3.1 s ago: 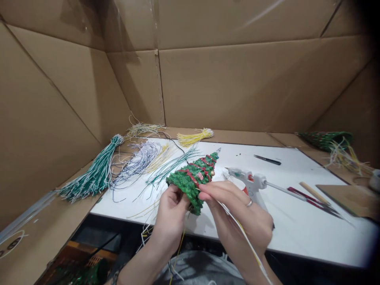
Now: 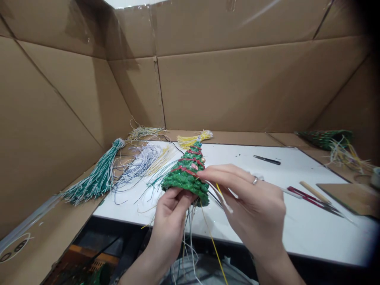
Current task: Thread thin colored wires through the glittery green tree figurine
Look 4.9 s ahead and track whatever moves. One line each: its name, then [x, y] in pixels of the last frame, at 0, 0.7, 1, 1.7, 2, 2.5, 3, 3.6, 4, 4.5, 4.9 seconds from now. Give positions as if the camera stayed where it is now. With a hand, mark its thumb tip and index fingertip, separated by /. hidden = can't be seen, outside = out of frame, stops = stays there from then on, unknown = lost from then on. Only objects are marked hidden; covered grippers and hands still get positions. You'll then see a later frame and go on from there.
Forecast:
glittery green tree figurine: [188, 173] [191, 175] [191, 174] [194, 176] [193, 176] [194, 176] [191, 177] [192, 177] [189, 176] [181, 175] [177, 173]
yellow and white wire pair: [218, 192] [207, 181] [202, 184] [207, 179] [202, 182] [201, 184] [201, 183] [205, 187] hidden hidden hidden
white hot glue gun: [258, 178] [258, 178] [258, 178] [258, 178] [258, 178] [258, 178] [258, 178] [258, 178] [258, 178] [252, 185] [271, 206]
left hand: [195, 188]/[191, 181] [196, 188]/[198, 182] [197, 188]/[198, 183] [196, 191]/[199, 180] [197, 191]/[200, 182] [197, 191]/[197, 179] [200, 193]/[197, 184] [198, 196]/[199, 191] [195, 188]/[193, 184] [186, 182]/[184, 179] [183, 181]/[182, 178]
right hand: [214, 176]/[198, 178] [211, 177]/[206, 185] [204, 179]/[198, 187] [212, 170]/[211, 174] [204, 177]/[204, 183] [204, 178]/[206, 187] [205, 178]/[206, 186] [209, 185]/[206, 189] [217, 187]/[211, 185] [244, 194]/[254, 191] [246, 206]/[241, 198]

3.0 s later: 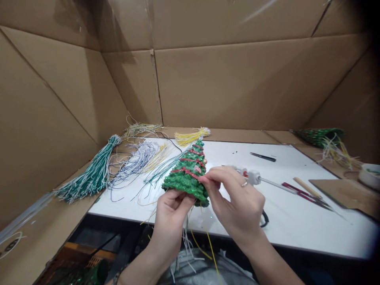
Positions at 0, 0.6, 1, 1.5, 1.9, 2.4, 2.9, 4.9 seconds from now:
glittery green tree figurine: [189, 173] [189, 173] [187, 172] [179, 171] [175, 169] stops
white hot glue gun: [251, 177] [251, 177] [251, 177] [248, 181] [267, 201] [243, 221] [241, 220] [257, 182]
left hand: [198, 190]/[195, 180] [196, 192]/[197, 187] [193, 184]/[191, 181] [183, 178]/[182, 176] [181, 177]/[180, 174] stops
right hand: [203, 174]/[204, 182] [207, 182]/[205, 185] [214, 183]/[209, 181] [240, 190]/[250, 187] [242, 202]/[237, 194] [239, 218]/[225, 205] [239, 214]/[227, 206] [241, 184]/[244, 184]

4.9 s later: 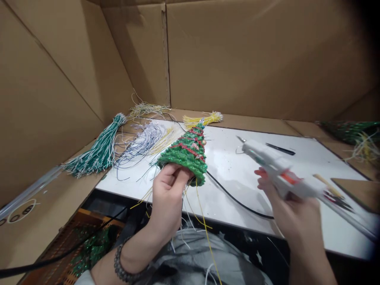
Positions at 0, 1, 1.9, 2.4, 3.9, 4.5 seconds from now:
glittery green tree figurine: [187, 154] [194, 155] [206, 161] [206, 163] [209, 166] [210, 166]
white hot glue gun: [282, 176] [263, 175] stops
left hand: [190, 164]/[193, 162] [194, 168]/[197, 165] [208, 179]/[208, 173] [203, 178]/[205, 172] [210, 182]/[210, 174] [211, 182]/[213, 177]

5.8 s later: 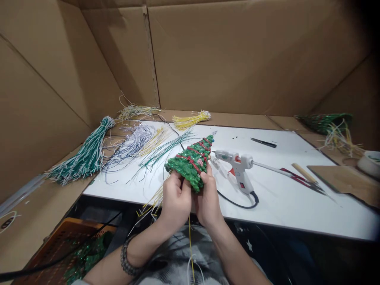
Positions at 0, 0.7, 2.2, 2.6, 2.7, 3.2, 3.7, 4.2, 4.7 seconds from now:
left hand: [194, 174]/[194, 169] [185, 180]/[190, 182] unknown
right hand: [201, 170]/[201, 154] [203, 185]/[202, 184] [204, 189]/[198, 189] [202, 192]/[196, 188] [201, 191]/[195, 188] [204, 189]/[201, 186] [197, 182]/[207, 153] [200, 179]/[207, 158] [198, 175]/[207, 161]

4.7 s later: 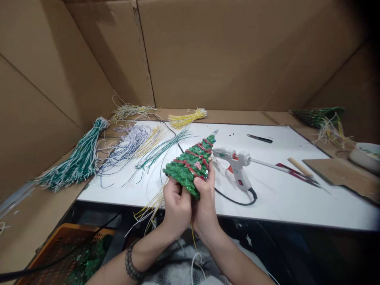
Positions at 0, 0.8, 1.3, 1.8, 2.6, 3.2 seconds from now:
glittery green tree figurine: [192, 164] [193, 164] [193, 162] [193, 163] [193, 163] [181, 159]
left hand: [193, 178]/[190, 172] [195, 174]/[194, 169] [198, 176]/[190, 170] [199, 175]/[192, 173] [201, 179]/[194, 176] [183, 169]/[177, 165]
right hand: [196, 175]/[204, 159] [198, 169]/[204, 157] [196, 173]/[203, 156] [196, 173]/[203, 156] [197, 176]/[205, 156] [238, 183]/[230, 194]

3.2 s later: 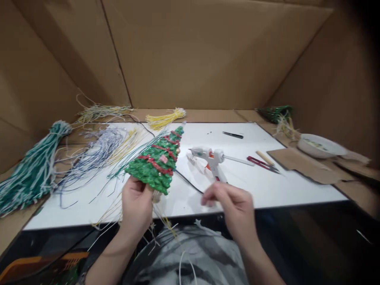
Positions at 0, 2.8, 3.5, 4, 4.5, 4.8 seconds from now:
glittery green tree figurine: [157, 163] [154, 167] [152, 165] [147, 159] [153, 161] [152, 161]
wooden-handled awl: [267, 161] hidden [155, 263] hidden [153, 218] [155, 209]
left hand: [159, 173]/[153, 170] [157, 185]/[154, 185] [156, 184]/[155, 182] [154, 179]/[146, 180] [159, 183]/[151, 182] [162, 184]/[149, 176]

